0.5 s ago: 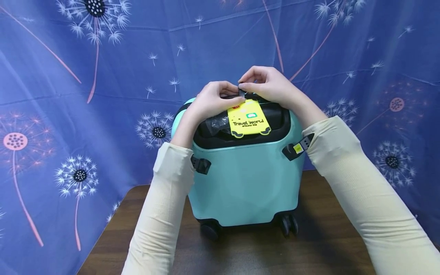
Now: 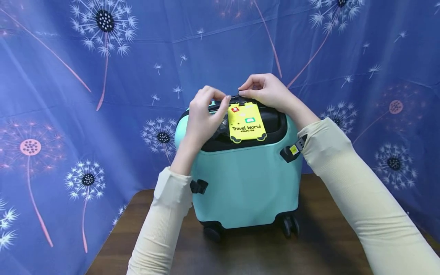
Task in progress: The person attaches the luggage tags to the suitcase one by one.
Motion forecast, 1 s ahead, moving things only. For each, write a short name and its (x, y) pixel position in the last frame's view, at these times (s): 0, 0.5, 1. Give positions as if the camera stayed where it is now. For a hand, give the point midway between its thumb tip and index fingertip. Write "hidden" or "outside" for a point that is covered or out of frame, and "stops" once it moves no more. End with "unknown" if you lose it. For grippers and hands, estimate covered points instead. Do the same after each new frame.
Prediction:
left hand: (232, 98) (241, 128) (235, 131)

